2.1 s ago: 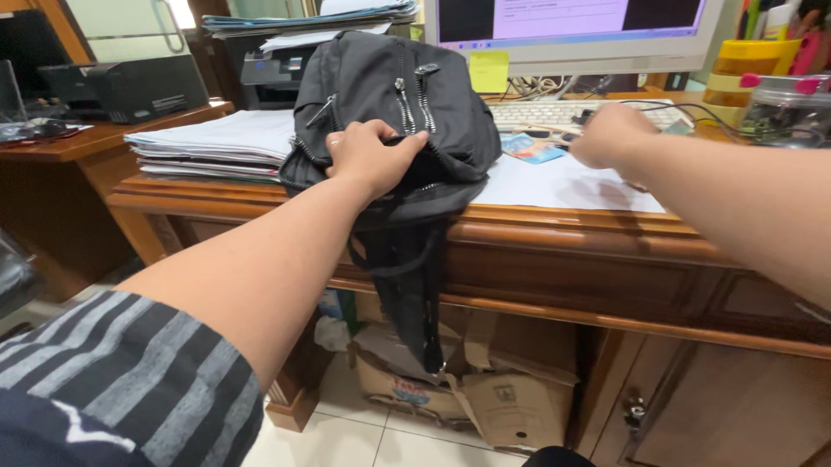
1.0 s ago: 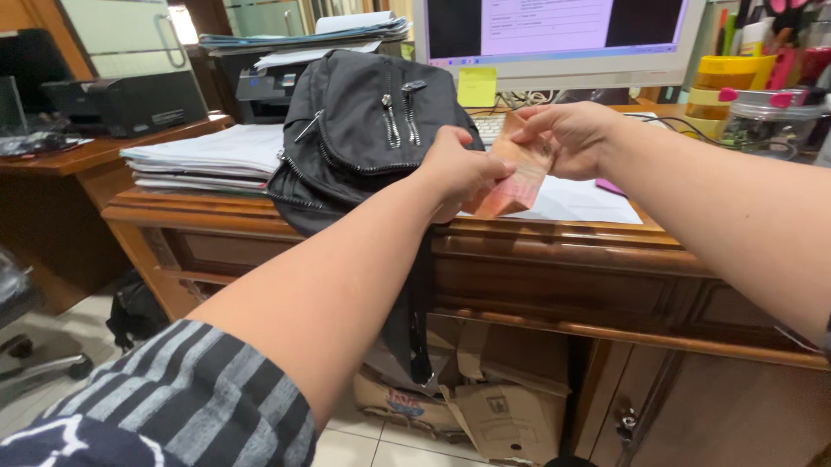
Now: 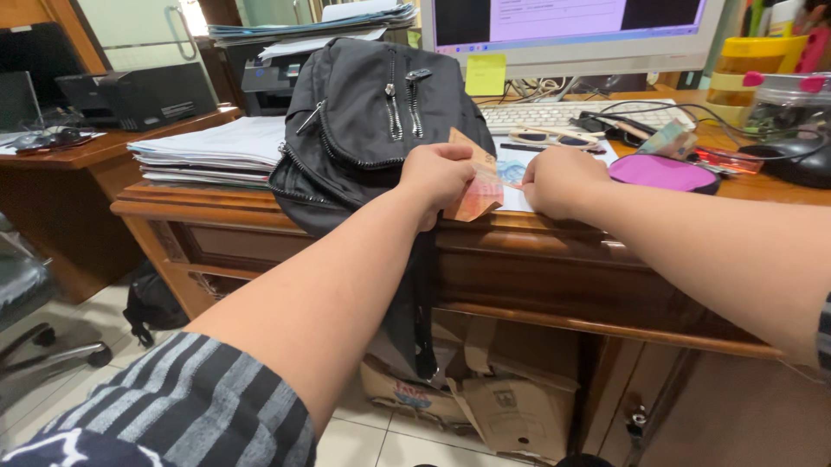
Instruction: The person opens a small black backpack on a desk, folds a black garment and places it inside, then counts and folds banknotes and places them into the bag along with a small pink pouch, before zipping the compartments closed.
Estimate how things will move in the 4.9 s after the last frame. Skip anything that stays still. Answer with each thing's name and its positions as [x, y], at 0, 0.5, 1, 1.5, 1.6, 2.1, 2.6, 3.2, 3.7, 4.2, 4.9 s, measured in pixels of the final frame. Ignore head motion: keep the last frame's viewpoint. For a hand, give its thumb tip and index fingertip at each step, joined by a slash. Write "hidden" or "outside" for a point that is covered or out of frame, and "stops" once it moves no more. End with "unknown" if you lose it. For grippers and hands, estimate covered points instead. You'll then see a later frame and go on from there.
orange-red banknote: [475, 179] [473, 183] [509, 190] hidden hidden hidden hidden hidden hidden hidden hidden
blue banknote: [512, 173] [516, 175] [532, 152] [532, 177] [537, 177] [536, 195] [544, 209] [542, 208] [566, 169] [551, 208] [551, 208]
yellowish banknote: [667, 140] [667, 140] [667, 140] [667, 140] [667, 140] [662, 132] [563, 161] [534, 156] [558, 142] [544, 167] [545, 165]
left hand: [471, 172]/[472, 152] [471, 176]/[471, 158] [503, 126]/[507, 155] [539, 155]/[533, 147] [539, 161]/[507, 145] [531, 168]/[524, 156] [549, 139]/[549, 156] [512, 131]/[508, 144] [547, 144]/[529, 133] [530, 161]/[507, 147] [521, 164]/[508, 156]
right hand: [531, 190]/[530, 191] [535, 196]/[545, 192] [535, 139]/[533, 150] [537, 149]/[551, 160] [540, 160]/[553, 161] [663, 144]/[676, 139] [558, 132]/[560, 154] [547, 176]/[554, 181] [560, 154]/[559, 151] [586, 152]/[575, 150] [616, 86]/[621, 64]

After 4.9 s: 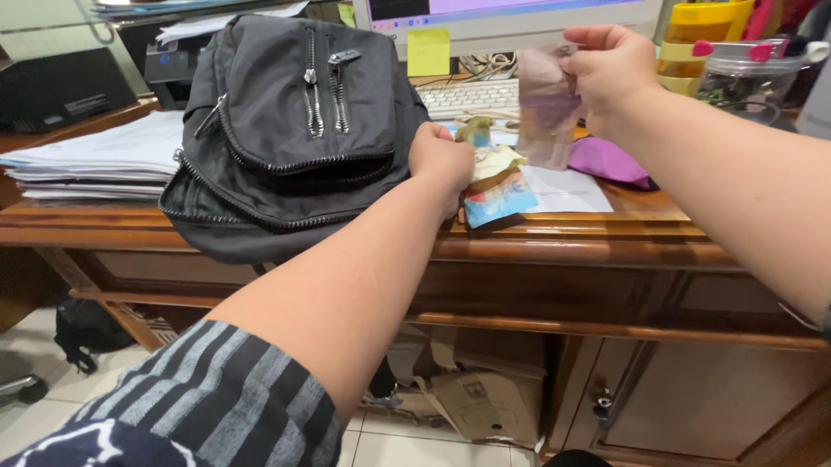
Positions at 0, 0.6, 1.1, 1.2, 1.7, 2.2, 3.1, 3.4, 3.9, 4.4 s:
blue banknote: [500, 200] [506, 209] [518, 198] [519, 199] [510, 214] [501, 216] [504, 207] [495, 211] hidden hidden
yellowish banknote: [490, 153] [488, 113] [489, 89] [486, 94] [490, 112] [491, 114] hidden hidden hidden hidden
purple banknote: [547, 108] [524, 174] [529, 160] [532, 163] [530, 172] [526, 176] [543, 181] [534, 195] [528, 205] [513, 198]
grey banknote: hidden hidden hidden hidden hidden hidden [563, 116] [537, 142] [527, 141] [505, 149]
left hand: [469, 150]/[454, 143] [486, 130]/[501, 121] [511, 100]/[525, 108] [514, 116]/[528, 113] [499, 146]/[501, 142] [503, 145]/[503, 145] [504, 142]/[521, 123] [511, 137]/[530, 113] [514, 146]/[497, 93] [481, 142]/[508, 105]
right hand: [560, 60]/[564, 35] [510, 125]/[526, 107] [518, 96]/[551, 97] [518, 104]/[551, 101] [661, 146]/[658, 145] [650, 158]/[664, 154] [579, 96]/[568, 94] [545, 118]/[544, 117] [534, 133]/[561, 107] [505, 164]/[518, 156]

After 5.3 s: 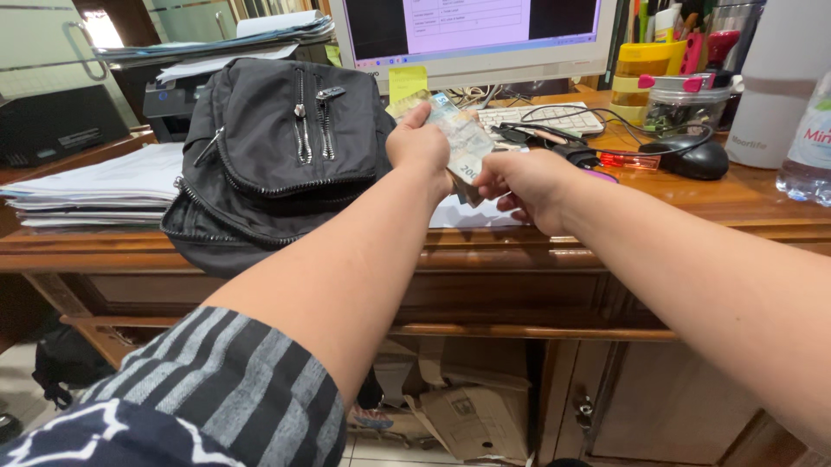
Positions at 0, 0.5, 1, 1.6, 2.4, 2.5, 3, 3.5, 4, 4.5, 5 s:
grey banknote: [464, 145] [482, 153] [469, 155] [459, 167] [519, 160] [524, 161] [524, 165] [513, 159] [489, 188] [496, 211] [506, 223]
green banknote: hidden hidden hidden hidden hidden hidden hidden [567, 104] [485, 147] [492, 166] [510, 171]
left hand: [436, 133]/[428, 103] [463, 125]/[471, 89] [453, 153]/[444, 103] [446, 159]/[432, 110] [501, 154]/[493, 120] [506, 153]/[503, 117] [508, 162]/[503, 128] [496, 155]/[487, 123] [467, 136]/[471, 128] [478, 178]/[480, 141] [502, 186]/[483, 142]
right hand: [483, 174]/[486, 183] [490, 136]/[491, 149] [476, 166]/[471, 167] [470, 173]/[486, 180] [574, 129]/[573, 136] [573, 123]/[571, 129] [570, 116]/[566, 129] [591, 88]/[603, 78] [508, 135]/[503, 119] [487, 147]/[487, 135] [507, 134]/[519, 124]

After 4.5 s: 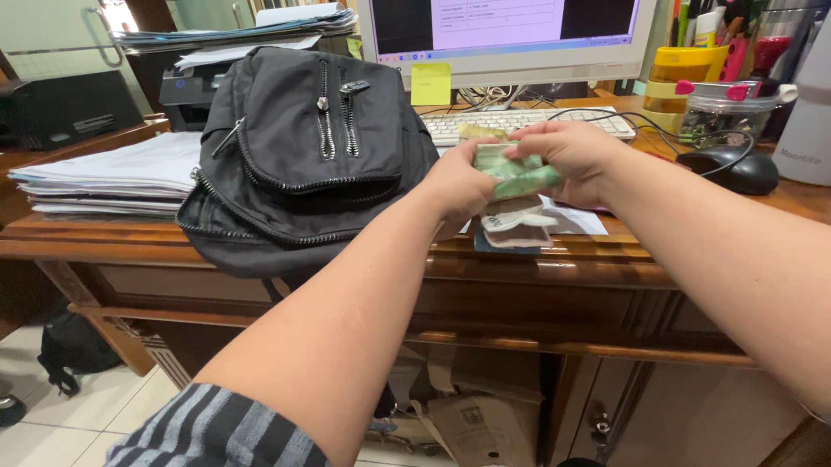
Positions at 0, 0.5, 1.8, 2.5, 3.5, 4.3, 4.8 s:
small black backpack: [309, 158] [309, 158] [309, 158] [309, 158] [321, 149] [336, 158] [320, 156]
orange-red banknote: hidden hidden [512, 164] [493, 156] [453, 160] [412, 269] [412, 267]
grey banknote: [517, 218] [529, 231] hidden hidden hidden hidden hidden
green banknote: [515, 171] [533, 176] [506, 182] [501, 187] hidden hidden hidden
left hand: [501, 183]/[503, 145] [526, 192]/[508, 146] [435, 131]/[449, 144] [476, 173]/[473, 145] [334, 177]/[316, 160] [304, 51]/[286, 53] [333, 193]/[340, 178]
right hand: [512, 151]/[512, 138] [532, 139]/[544, 129] [509, 161]/[506, 160] [509, 173]/[509, 159] [465, 159]/[468, 140] [414, 262]/[386, 259] [416, 256]/[392, 254]

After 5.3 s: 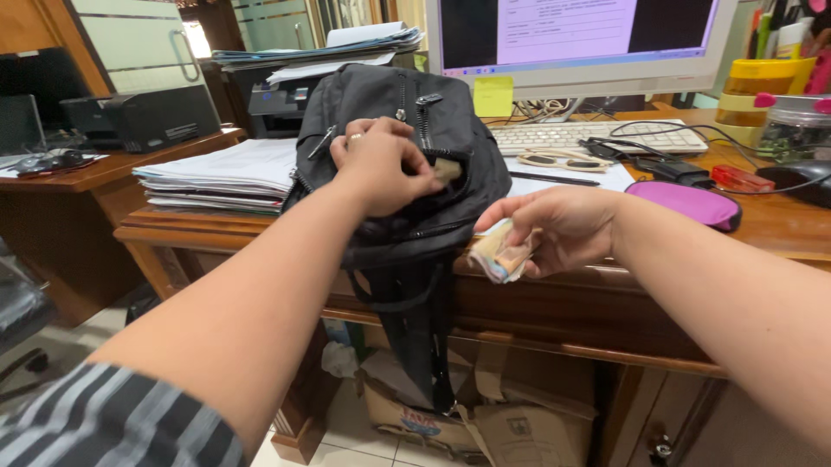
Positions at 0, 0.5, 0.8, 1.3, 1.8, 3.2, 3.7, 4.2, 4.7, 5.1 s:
orange-red banknote: [501, 250] [617, 174] [617, 194] [632, 204] [621, 209] [639, 176] [580, 187] [576, 187] hidden hidden
crumpled grey banknote: [445, 170] [567, 154] [583, 164] [597, 165] [592, 154] [600, 158] [568, 181] [567, 158] [569, 201] [589, 187]
left hand: [437, 189]/[421, 182] [546, 146]/[550, 161] [556, 156]/[559, 167] [578, 166]/[571, 169] [589, 172]/[558, 159] [565, 185]/[556, 202] [573, 209]/[565, 169] [555, 189]/[508, 155] [552, 200]/[550, 192] [556, 199]/[542, 180]
right hand: [513, 238]/[485, 229] [587, 143]/[582, 153] [592, 155]/[597, 172] [609, 169]/[606, 182] [597, 168]/[596, 175] [623, 158]/[630, 171] [589, 151]/[580, 167] [581, 150]/[564, 156] [570, 183]/[567, 173] [589, 195]/[587, 172]

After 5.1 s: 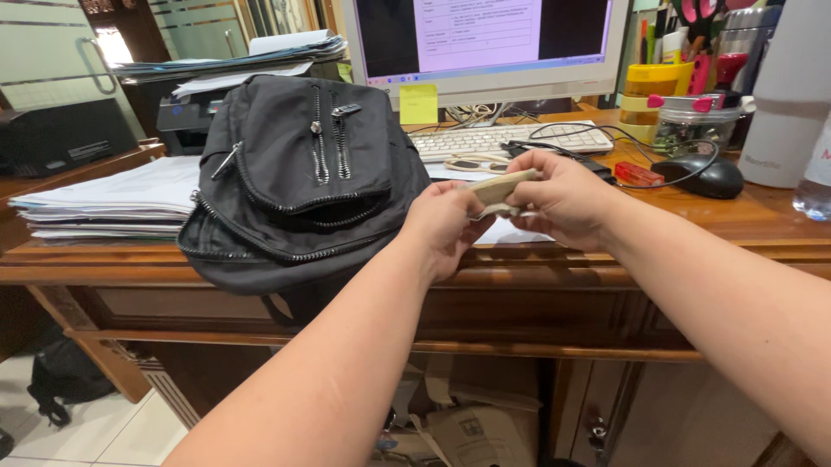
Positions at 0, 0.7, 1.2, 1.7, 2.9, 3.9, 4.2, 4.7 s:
small black backpack: [305, 182] [305, 182] [305, 182] [316, 182] [305, 186] [325, 180] [319, 179] [316, 189]
crumpled grey banknote: [503, 192] [602, 183] [598, 180] [429, 215] [303, 227] [311, 226] stops
small pink pouch: [591, 203] [591, 203] [591, 203] [591, 203] [591, 203] [586, 200] [460, 175] [299, 198]
left hand: [480, 203]/[467, 185] [551, 175]/[526, 172] [487, 180]/[475, 165] [306, 244]/[289, 232] [291, 133]/[270, 131] [294, 136]/[279, 143] [283, 110]/[268, 119] [284, 101]/[263, 106]
right hand: [509, 198]/[506, 176] [613, 170]/[612, 151] [606, 169]/[601, 161] [449, 198]/[441, 196] [331, 223]/[356, 205] [567, 202]/[553, 175] [478, 140]/[485, 147] [375, 174]/[382, 181]

